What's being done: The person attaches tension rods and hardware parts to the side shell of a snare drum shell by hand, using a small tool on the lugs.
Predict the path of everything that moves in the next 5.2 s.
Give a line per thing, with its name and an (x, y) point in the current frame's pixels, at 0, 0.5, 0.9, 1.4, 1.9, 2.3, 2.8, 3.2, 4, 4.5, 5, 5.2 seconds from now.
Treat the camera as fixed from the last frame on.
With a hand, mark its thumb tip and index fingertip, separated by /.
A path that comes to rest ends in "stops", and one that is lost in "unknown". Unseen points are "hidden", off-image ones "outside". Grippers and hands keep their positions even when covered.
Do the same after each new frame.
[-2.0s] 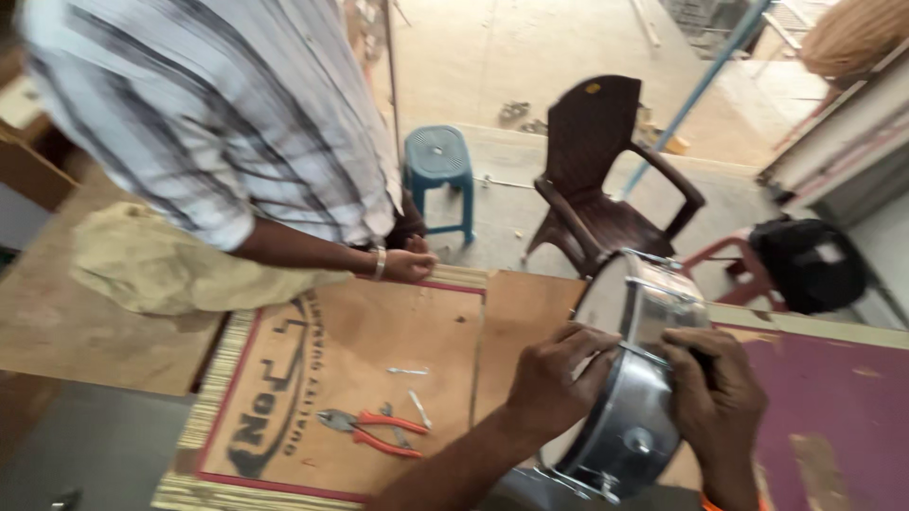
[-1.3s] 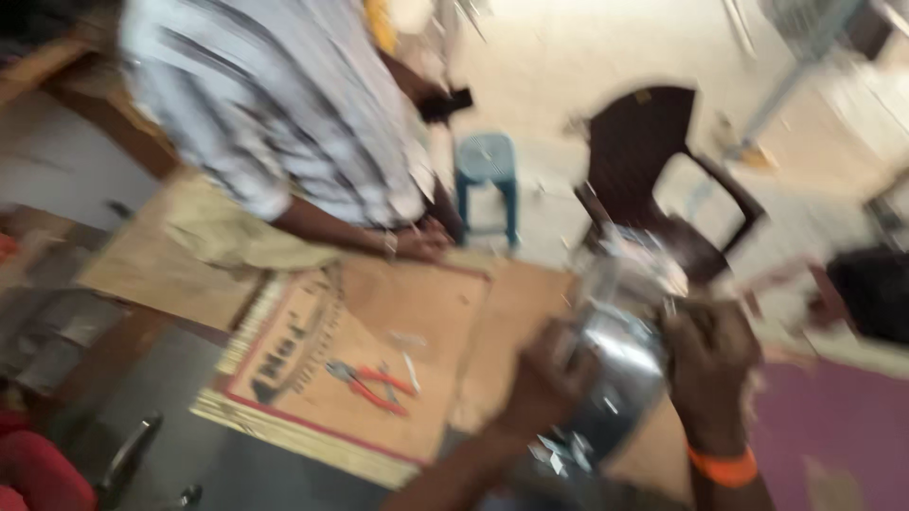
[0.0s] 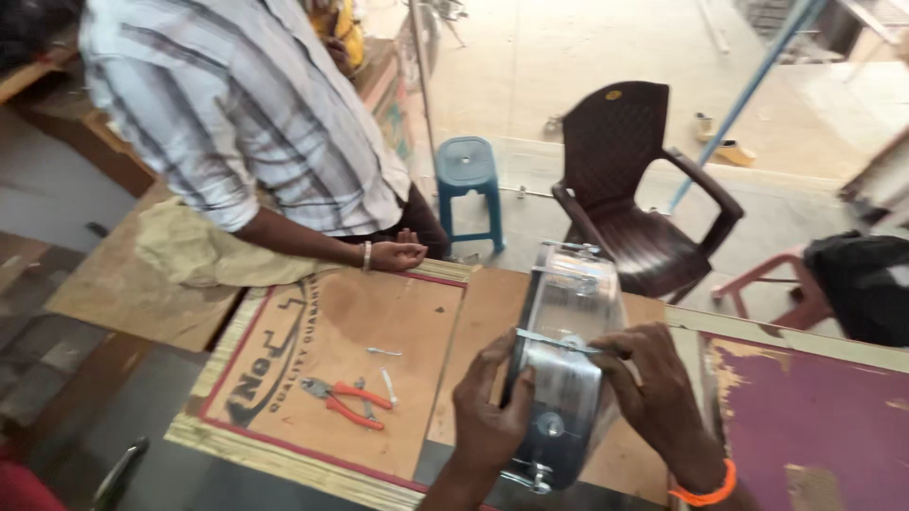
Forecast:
chrome snare drum: (565, 366) (563, 368) (559, 367) (560, 362) (541, 364) (534, 360) (562, 370) (559, 367) (557, 307) (554, 353) stops
hooked metal tension rod: (554, 342) (545, 345) (544, 345) (541, 344) (524, 347) (514, 346) (551, 345) (545, 343) (552, 311) (549, 336) stops
small metal nut: (591, 351) (585, 354) (584, 354) (583, 355) (580, 356) (571, 355) (590, 356) (574, 349) stops
left hand: (522, 368)/(512, 334) (521, 373)/(509, 335) (519, 373)/(508, 338) (514, 376)/(504, 341) (505, 375)/(487, 339) (496, 374)/(482, 338) (521, 368)/(511, 336) (519, 373)/(505, 335) (528, 354)/(520, 320) (526, 367)/(508, 329) stops
right hand: (598, 359)/(603, 345) (588, 363)/(591, 350) (585, 363)/(591, 348) (581, 372)/(583, 347) (568, 375)/(586, 344) (569, 371)/(587, 358) (569, 380)/(589, 323) (549, 366)/(626, 281) (529, 302)/(546, 252) (626, 325)/(630, 304) (603, 358)/(604, 342) (600, 358)/(602, 337)

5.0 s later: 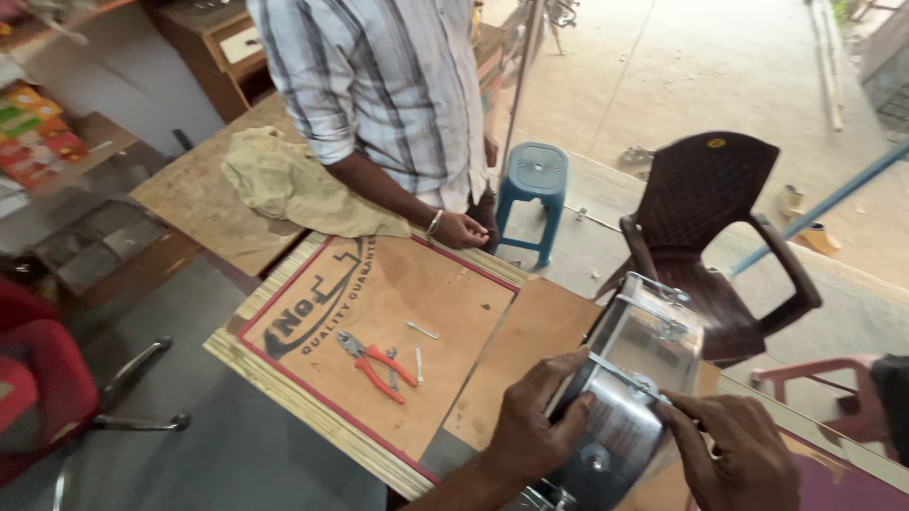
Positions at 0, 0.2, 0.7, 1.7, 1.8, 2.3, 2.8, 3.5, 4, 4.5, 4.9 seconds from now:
small metal nut: (663, 400) (659, 399) (664, 393) (676, 397) (680, 394) (694, 396) (682, 388) (684, 396) (668, 385) stops
right hand: (666, 411)/(672, 396) (663, 410)/(671, 390) (661, 406)/(674, 394) (660, 406)/(679, 401) (655, 418)/(675, 387) (726, 431)/(684, 393) (721, 426)/(683, 382) (729, 429)/(682, 387) (711, 418)/(668, 385) (649, 394)/(676, 390) (649, 392)/(673, 392)

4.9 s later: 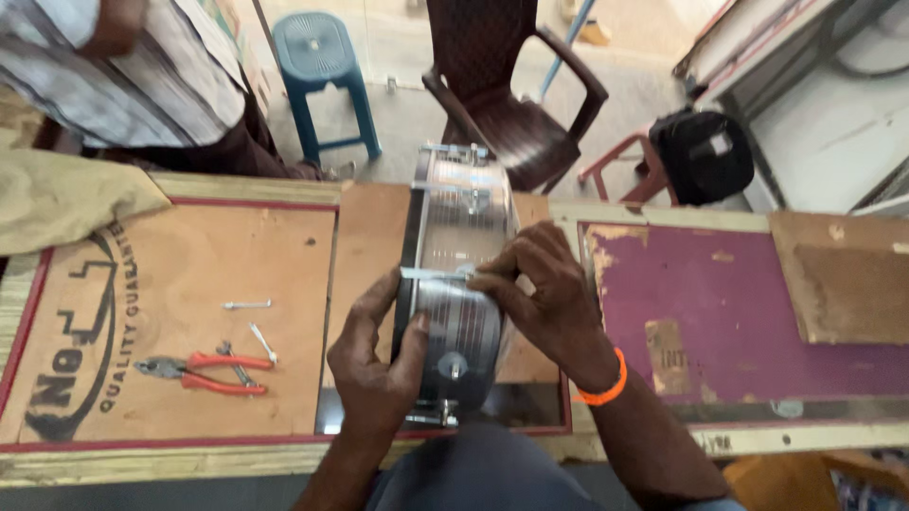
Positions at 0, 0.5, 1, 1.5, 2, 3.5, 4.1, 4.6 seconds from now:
hooked metal tension rod: (263, 342) (263, 342) (263, 342) (263, 342) (263, 342) (258, 333) (263, 317) (400, 439)
small metal nut: (273, 356) (273, 356) (273, 356) (273, 356) (273, 356) hidden hidden (442, 426)
left hand: (418, 315)/(391, 273) (420, 315)/(393, 272) (417, 315)/(391, 274) (417, 313)/(393, 271) (430, 312)/(408, 270) (267, 328)/(249, 323) (270, 330)/(262, 323) (373, 440)/(367, 428)
right hand: (469, 282)/(489, 272) (469, 294)/(489, 268) (470, 302)/(486, 275) (469, 295)/(489, 271) (482, 297)/(492, 267) (540, 294)/(557, 262) (587, 327)/(594, 312) (486, 452)/(466, 408)

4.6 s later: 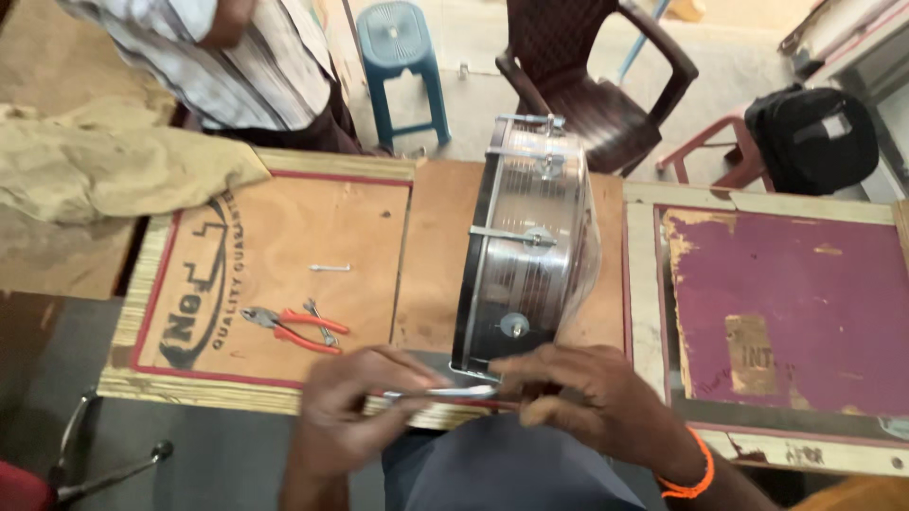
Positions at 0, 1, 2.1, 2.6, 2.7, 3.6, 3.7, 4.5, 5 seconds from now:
hooked metal tension rod: (443, 392) (524, 408) (492, 379) (477, 356) (476, 354) (488, 359) (493, 371) (483, 378) (479, 387)
small metal nut: (486, 390) (547, 385) (518, 378) (512, 363) (508, 364) (544, 365) (554, 376) (539, 377) (533, 385)
left hand: (421, 394)/(415, 382) (501, 411)/(489, 417) (470, 380)/(462, 365) (454, 361)/(451, 353) (448, 358)/(449, 351) (445, 362)/(442, 355) (443, 373)/(441, 363) (440, 378)/(436, 377) (439, 384)/(437, 384)
right hand: (526, 417)/(509, 375) (543, 402)/(541, 376) (527, 398)/(530, 385) (515, 377)/(516, 361) (511, 378)/(512, 359) (532, 381)/(540, 356) (543, 379)/(550, 348) (529, 389)/(535, 360) (524, 395)/(523, 372)

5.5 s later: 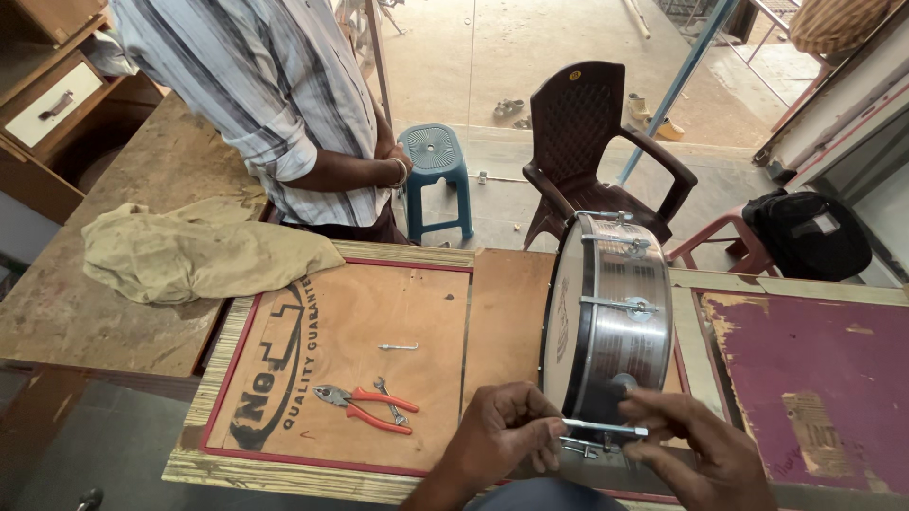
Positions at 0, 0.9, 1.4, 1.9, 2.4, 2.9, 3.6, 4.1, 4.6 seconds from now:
chrome snare drum: (608, 324) (608, 324) (608, 324) (608, 324) (608, 324) (608, 324) (622, 295) (624, 308) (629, 302)
hooked metal tension rod: (599, 426) (599, 429) (595, 426) (583, 404) (585, 358) (597, 360) (612, 366) (621, 320) (627, 298)
small metal nut: (639, 430) (636, 434) (634, 433) (720, 417) (693, 409) (659, 388) (657, 379) (667, 335) (685, 320)
left hand: (558, 422)/(556, 425) (562, 422)/(559, 432) (555, 418)/(552, 425) (540, 404)/(548, 389) (547, 359)/(554, 340) (558, 359)/(566, 341) (587, 390)/(575, 356) (596, 345)/(587, 302) (599, 320)/(592, 276)
right hand: (636, 443)/(635, 416) (638, 440)/(640, 439) (643, 446)/(644, 436) (715, 419)/(722, 404) (685, 416)/(693, 400) (648, 396)/(654, 365) (646, 382)/(656, 366) (655, 334)/(665, 327) (690, 324)/(693, 306)

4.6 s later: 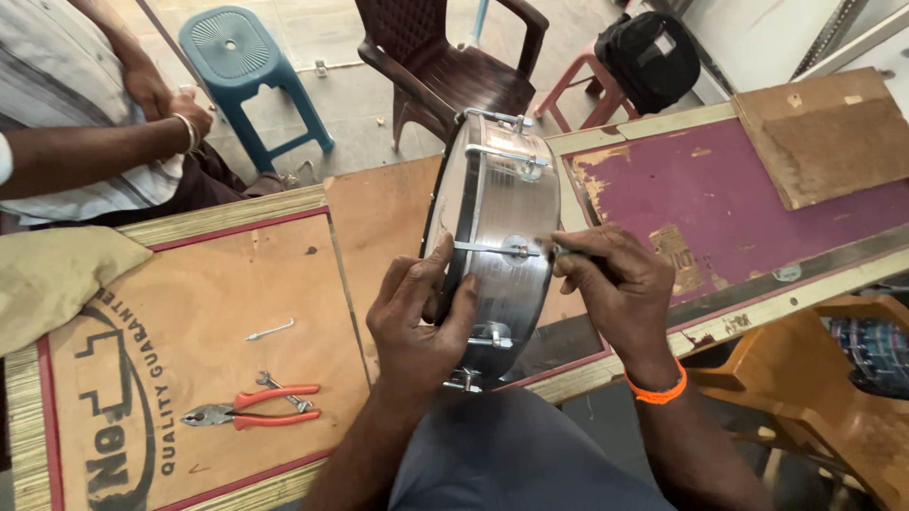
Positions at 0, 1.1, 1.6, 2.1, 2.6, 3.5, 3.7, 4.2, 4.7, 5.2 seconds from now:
small metal nut: (555, 251) (535, 260) (545, 258) (547, 252) (552, 256) (545, 256) (542, 257) (542, 256) (542, 256) (528, 247)
right hand: (561, 254)/(560, 235) (546, 268)/(549, 252) (550, 263)/(553, 241) (556, 256)/(566, 244) (552, 268)/(566, 236) (594, 253)/(562, 235) (590, 248)/(562, 232) (605, 251)/(573, 228) (598, 249)/(550, 221) (572, 242)/(538, 229)

